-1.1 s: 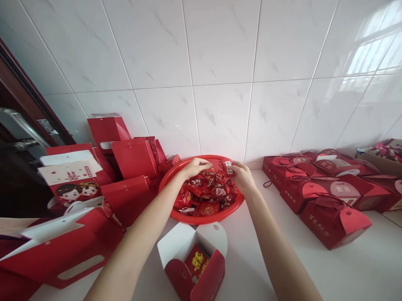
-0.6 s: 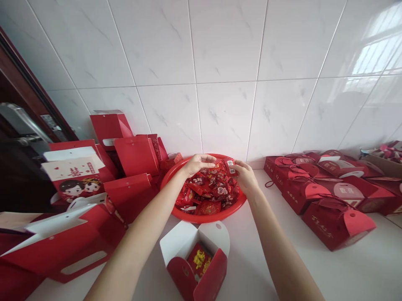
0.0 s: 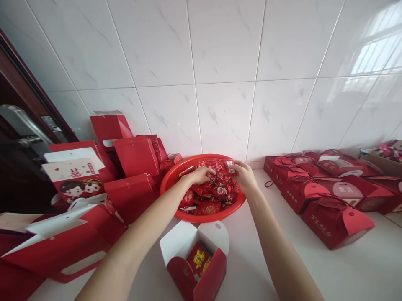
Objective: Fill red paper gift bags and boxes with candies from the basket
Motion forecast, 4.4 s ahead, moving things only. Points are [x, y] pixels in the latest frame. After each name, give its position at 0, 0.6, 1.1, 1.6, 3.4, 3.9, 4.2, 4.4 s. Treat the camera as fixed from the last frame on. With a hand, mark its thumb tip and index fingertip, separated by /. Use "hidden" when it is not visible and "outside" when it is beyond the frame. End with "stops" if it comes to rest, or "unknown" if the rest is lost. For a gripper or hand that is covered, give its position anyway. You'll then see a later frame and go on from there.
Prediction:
bunch of red candy packets with a white label: [231, 167] [230, 166] [231, 167] [232, 168] [214, 171] [231, 162] [233, 161] [235, 161]
left hand: [207, 180]/[215, 177] [206, 183]/[212, 182] [212, 176]/[208, 180] [221, 190]/[219, 187] [205, 170]/[204, 173] [211, 186]/[211, 186] [211, 188]/[209, 186] unknown
right hand: [228, 165]/[230, 162] [229, 165]/[230, 162] [229, 164]/[231, 162] [229, 164]/[231, 161] [211, 166]/[213, 166] [231, 157]/[235, 158] [233, 156]/[235, 157] [236, 156]/[237, 156]

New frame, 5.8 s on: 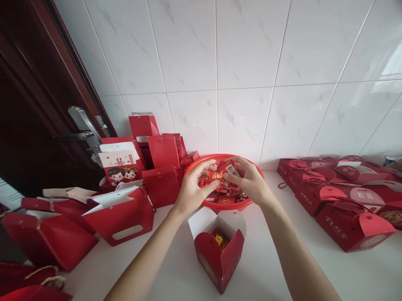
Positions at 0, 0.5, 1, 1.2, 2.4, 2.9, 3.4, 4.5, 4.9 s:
red gift box with rounded flaps: [219, 249] [219, 251] [219, 257] [219, 260] [222, 248] [219, 246] [219, 244] [217, 237] [221, 245]
bunch of red candy packets with a white label: [227, 170] [230, 185] [232, 215] [238, 215] [233, 210] [224, 214] [220, 218] [217, 246] [217, 246]
left hand: [218, 180]/[215, 165] [210, 233]/[205, 232] unknown
right hand: [223, 172]/[225, 167] [229, 189]/[224, 185] [233, 221]/[219, 216] [239, 220]/[222, 206] [235, 212]/[230, 212] [229, 213]/[222, 215] [226, 217]/[218, 216] [230, 216]/[223, 205] [234, 210]/[227, 215]

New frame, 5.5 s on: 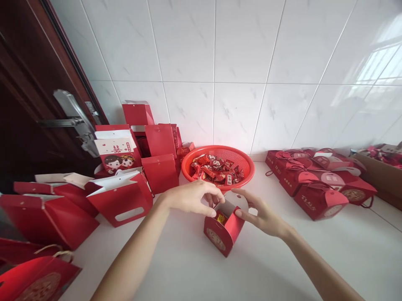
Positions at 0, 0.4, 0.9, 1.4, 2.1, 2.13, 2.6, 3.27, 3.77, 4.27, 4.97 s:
red gift box with rounded flaps: [224, 226] [227, 231] [226, 230] [237, 228] [266, 244] [268, 245] [279, 255] [283, 252] outside outside outside
left hand: [215, 217]/[223, 207] [225, 226]/[223, 221] [221, 225]/[213, 217] [234, 223]/[226, 211] [257, 250]/[251, 201] [258, 251]/[252, 202] [267, 253]/[251, 209] [265, 262]/[251, 216] [262, 264]/[251, 220] [258, 260]/[258, 229] [259, 266]/[262, 235]
right hand: [235, 210]/[228, 191] [234, 214]/[231, 191] [233, 219]/[228, 217] [240, 216]/[236, 217] [256, 214]/[250, 219] [257, 216]/[251, 220] [266, 232]/[258, 224] [264, 251]/[265, 230] [320, 246]/[316, 232] [374, 210]/[371, 203] [343, 187]/[341, 183]

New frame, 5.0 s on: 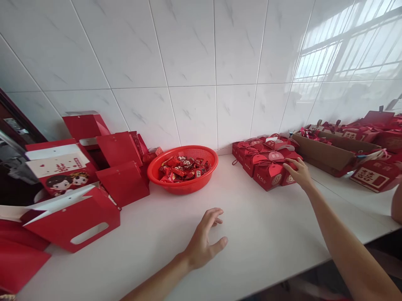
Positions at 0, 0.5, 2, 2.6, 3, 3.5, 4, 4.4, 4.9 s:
red paper gift bag with an oblong window: [75, 219] [75, 219] [75, 219] [83, 221] [102, 225] [181, 207] [177, 203] [178, 211] [182, 217]
left hand: [224, 239]/[225, 214] [225, 241]/[225, 214] outside [49, 215]/[54, 207] [83, 203]/[82, 203] [166, 189]/[165, 181] [171, 188]/[171, 189] [172, 187]/[174, 186] [165, 173]/[171, 175]
right hand: [281, 162]/[282, 160] [278, 165]/[294, 162] [237, 205]/[231, 203] [236, 205]/[230, 204] [235, 204]/[229, 203] [194, 184]/[195, 187] [192, 183]/[198, 194] [191, 178]/[197, 194] [200, 187]/[202, 203]

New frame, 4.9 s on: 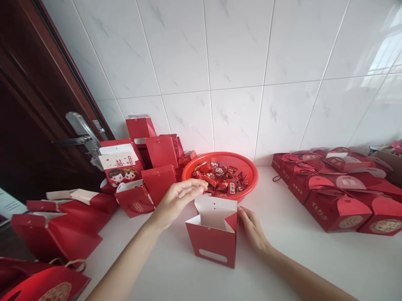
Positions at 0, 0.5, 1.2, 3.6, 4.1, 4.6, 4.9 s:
small handful of red and white wrapped candies: hidden hidden [213, 170] hidden [224, 167] [214, 164] [212, 164]
left hand: [204, 186]/[208, 187] [205, 191]/[213, 179] [219, 168]/[214, 172] unknown
right hand: [237, 205]/[237, 223] [233, 207]/[234, 223] [232, 209]/[233, 224] [230, 215]/[237, 225] stops

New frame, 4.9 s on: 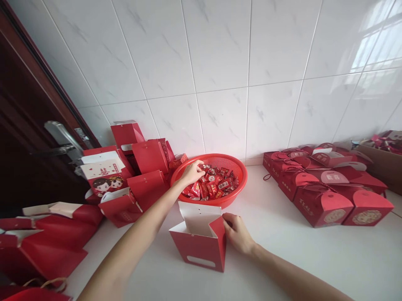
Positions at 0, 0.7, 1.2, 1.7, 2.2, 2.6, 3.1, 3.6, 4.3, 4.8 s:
small handful of red and white wrapped candies: [202, 168] hidden hidden hidden [210, 174] [203, 174] [206, 176] [210, 178] [211, 168] [211, 177]
left hand: [204, 174]/[206, 167] [217, 196]/[221, 195] [225, 198]/[233, 196] [224, 189]/[233, 185] [212, 177]/[216, 168] [203, 181]/[207, 170] [205, 200]/[221, 195] [205, 187]/[210, 181] [209, 174]/[211, 163] [206, 183]/[212, 178]

